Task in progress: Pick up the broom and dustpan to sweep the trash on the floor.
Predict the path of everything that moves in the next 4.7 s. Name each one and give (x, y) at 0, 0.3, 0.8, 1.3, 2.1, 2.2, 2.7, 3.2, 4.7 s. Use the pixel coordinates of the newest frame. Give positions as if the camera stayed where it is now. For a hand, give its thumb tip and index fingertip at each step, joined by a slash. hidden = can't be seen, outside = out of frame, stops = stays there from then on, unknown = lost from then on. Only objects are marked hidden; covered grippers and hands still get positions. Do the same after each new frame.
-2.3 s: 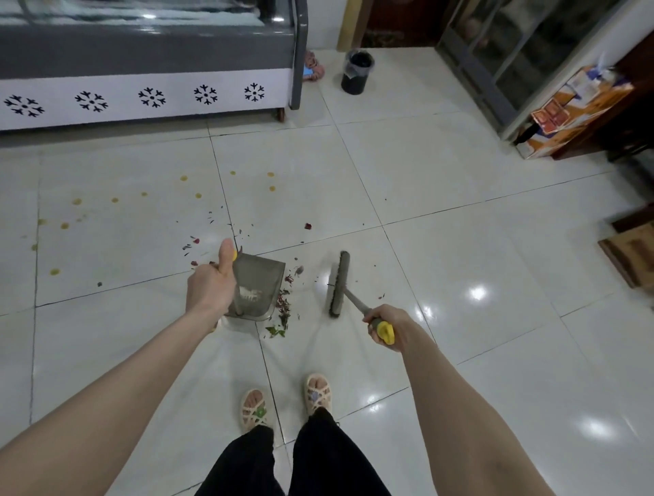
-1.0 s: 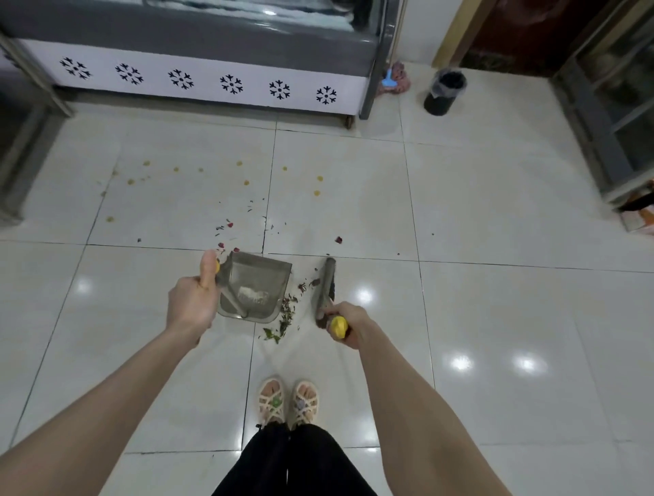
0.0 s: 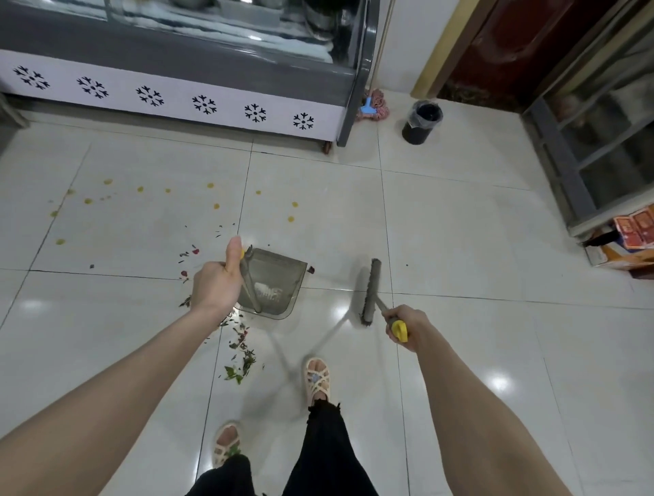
gray long-handled dustpan: (271, 283) (324, 246) (323, 235) (287, 251) (316, 193) (316, 188) (290, 197) (234, 232) (147, 229)
gray broom with yellow tip: (376, 299) (423, 269) (385, 244) (330, 252) (392, 200) (385, 197) (339, 195) (280, 216) (193, 200)
left hand: (236, 235)/(232, 286) (287, 205)/(284, 252) (284, 200)/(288, 248) (245, 207)/(256, 260) (271, 158)/(283, 206) (270, 156)/(286, 205) (241, 167)/(260, 220) (175, 206)/(206, 251) (56, 221)/(123, 262)
right hand: (384, 320)/(387, 320) (424, 287)/(425, 282) (377, 268)/(379, 264) (352, 269)/(354, 267) (395, 220)/(395, 216) (390, 216)/(391, 210) (335, 217)/(339, 209) (305, 222)/(307, 216) (222, 191)/(222, 188)

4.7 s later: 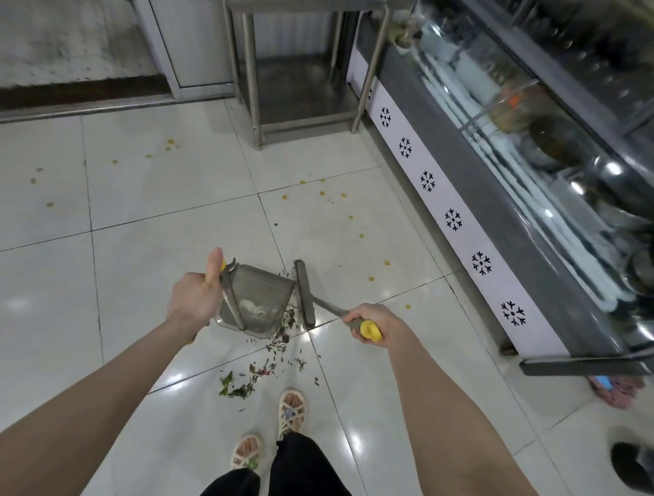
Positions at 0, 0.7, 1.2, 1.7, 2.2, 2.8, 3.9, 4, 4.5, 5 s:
gray long-handled dustpan: (253, 301) (257, 261) (247, 248) (170, 302) (93, 363) (100, 341) outside outside outside (56, 157)
gray broom with yellow tip: (319, 302) (353, 243) (316, 248) (262, 299) (264, 391) (235, 401) (25, 418) (11, 432) (57, 332) (101, 245)
pile of green and red scraps: (266, 358) (266, 358) (266, 358) (266, 358) (266, 358) (266, 358) (266, 358) (266, 358) (266, 358) (175, 257)
left hand: (219, 246)/(217, 299) (211, 222)/(218, 271) (198, 213)/(204, 261) (118, 245)/(122, 298) (61, 298)/(68, 346) (67, 269)/(73, 316) outside outside (14, 155)/(0, 190) (81, 111)/(67, 142)
right hand: (342, 323)/(346, 320) (356, 272)/(362, 271) (324, 280)/(328, 277) (280, 336)/(286, 333) (262, 435)/(265, 438) (216, 431)/(223, 429) (1, 446)/(0, 446) outside (33, 334)/(45, 339) (80, 257)/(88, 261)

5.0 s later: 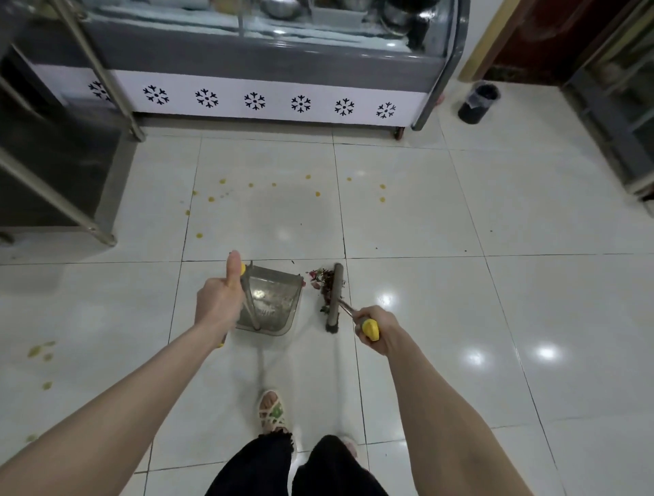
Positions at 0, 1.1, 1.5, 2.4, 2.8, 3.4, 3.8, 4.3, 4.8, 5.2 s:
gray long-handled dustpan: (268, 300) (340, 291) (330, 285) (298, 289) (271, 288) (276, 250) (339, 202) (357, 179) (329, 204) (318, 209)
gray broom with yellow tip: (342, 305) (387, 305) (410, 300) (392, 314) (340, 303) (356, 260) (406, 216) (408, 188) (367, 210) (356, 193)
pile of green and red scraps: (324, 285) (354, 279) (341, 288) (341, 288) (324, 285) stops
left hand: (235, 248)/(238, 296) (310, 239)/(303, 286) (303, 232)/(294, 278) (267, 237)/(267, 288) (241, 239)/(238, 288) (252, 196)/(252, 246) (310, 160)/(313, 207) (324, 149)/(329, 195) (294, 171)/(303, 216) (279, 180)/(293, 226)
right hand: (352, 321)/(354, 318) (395, 336)/(398, 335) (418, 325)/(423, 325) (394, 338)/(397, 336) (340, 320)/(343, 320) (372, 271)/(374, 272) (418, 231)/(421, 229) (421, 211)/(424, 206) (392, 222)/(394, 221) (380, 208)/(384, 205)

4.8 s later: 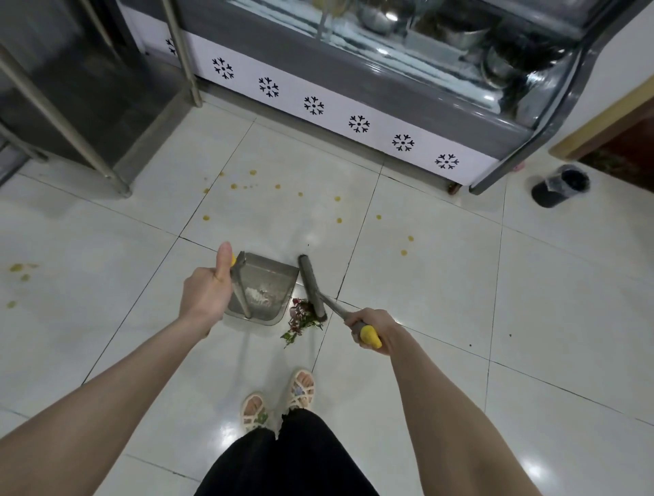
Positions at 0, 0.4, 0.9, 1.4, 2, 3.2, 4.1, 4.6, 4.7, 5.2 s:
gray long-handled dustpan: (261, 289) (240, 292) (244, 266) (222, 293) (152, 408) (108, 390) (125, 385) (125, 386) (127, 391) (106, 395)
gray broom with yellow tip: (325, 299) (320, 274) (328, 232) (306, 258) (275, 351) (261, 350) (264, 346) (262, 338) (256, 346) (253, 324)
pile of green and red scraps: (301, 320) (301, 320) (301, 320) (301, 320) (254, 365) (227, 362) (240, 361) (286, 321) stops
left hand: (226, 240)/(227, 290) (198, 248)/(207, 299) (195, 242)/(209, 291) (166, 270)/(185, 321) (104, 364)/(124, 417) (53, 345)/(69, 396) (67, 330)/(82, 383) (65, 348)/(79, 403) (65, 349)/(81, 400) (17, 351)/(56, 401)
right hand: (346, 326)/(350, 325) (340, 304)/(345, 302) (343, 256)/(347, 252) (329, 281)/(335, 277) (315, 395)/(317, 396) (275, 391)/(279, 389) (291, 369)/(301, 372) (283, 381)/(288, 375) (283, 386)/(287, 384) (280, 356)/(285, 356)

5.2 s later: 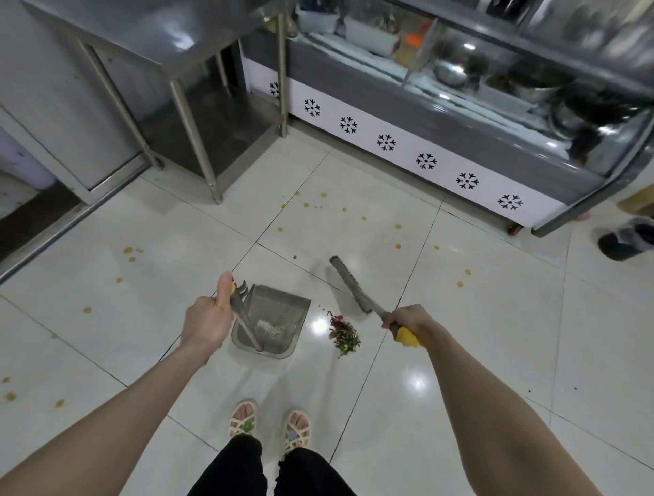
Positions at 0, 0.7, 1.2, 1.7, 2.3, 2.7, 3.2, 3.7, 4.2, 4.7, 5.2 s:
gray long-handled dustpan: (269, 321) (152, 235) (47, 166) (94, 179) (142, 225) (71, 222) (36, 245) (127, 280) (223, 337) (252, 328) (271, 289)
gray broom with yellow tip: (363, 297) (236, 230) (142, 199) (182, 218) (227, 267) (147, 272) (105, 299) (208, 322) (305, 352) (342, 309) (356, 290)
left hand: (228, 271)/(231, 320) (96, 182)/(114, 237) (1, 116)/(17, 172) (64, 131)/(69, 182) (97, 165)/(109, 217) (22, 163)/(44, 219) (10, 192)/(17, 246) (103, 224)/(101, 277) (195, 278)/(194, 327) (237, 276)/(224, 322) (248, 249)/(234, 291)
right hand: (383, 326)/(389, 326) (256, 239)/(259, 241) (160, 210)/(166, 212) (194, 231)/(202, 233) (247, 285)/(254, 285) (176, 286)/(176, 287) (131, 317)/(131, 320) (228, 344)/(237, 344) (343, 371)/(344, 372) (355, 342)/(363, 342) (349, 319)/(358, 322)

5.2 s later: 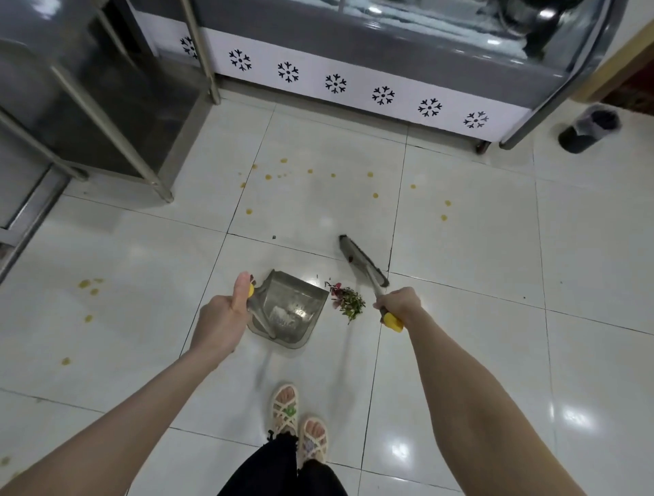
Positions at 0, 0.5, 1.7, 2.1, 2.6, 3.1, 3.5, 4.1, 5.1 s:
gray long-handled dustpan: (286, 309) (288, 337) (285, 366) (274, 347) (265, 357) (269, 375) (269, 381) (257, 366) (219, 378)
gray broom with yellow tip: (370, 272) (379, 306) (381, 307) (351, 304) (355, 301) (356, 340) (375, 338) (347, 333) (315, 334)
pile of green and red scraps: (347, 300) (347, 300) (347, 300) (347, 300) (347, 300) (332, 335) (330, 334) (330, 334) (247, 357)
left hand: (245, 272)/(244, 323) (254, 296)/(243, 345) (277, 317)/(234, 346) (257, 315)/(221, 345) (251, 317)/(213, 354) (251, 331)/(212, 368) (256, 336)/(212, 369) (239, 310)/(202, 355) (188, 353)/(156, 387)
right hand: (372, 305)/(381, 304) (410, 349)/(416, 348) (382, 346)/(387, 348) (355, 353)/(360, 351) (371, 346)/(368, 348) (402, 405)/(395, 395) (396, 399)/(398, 399) (355, 379)/(357, 379) (328, 381)/(328, 382)

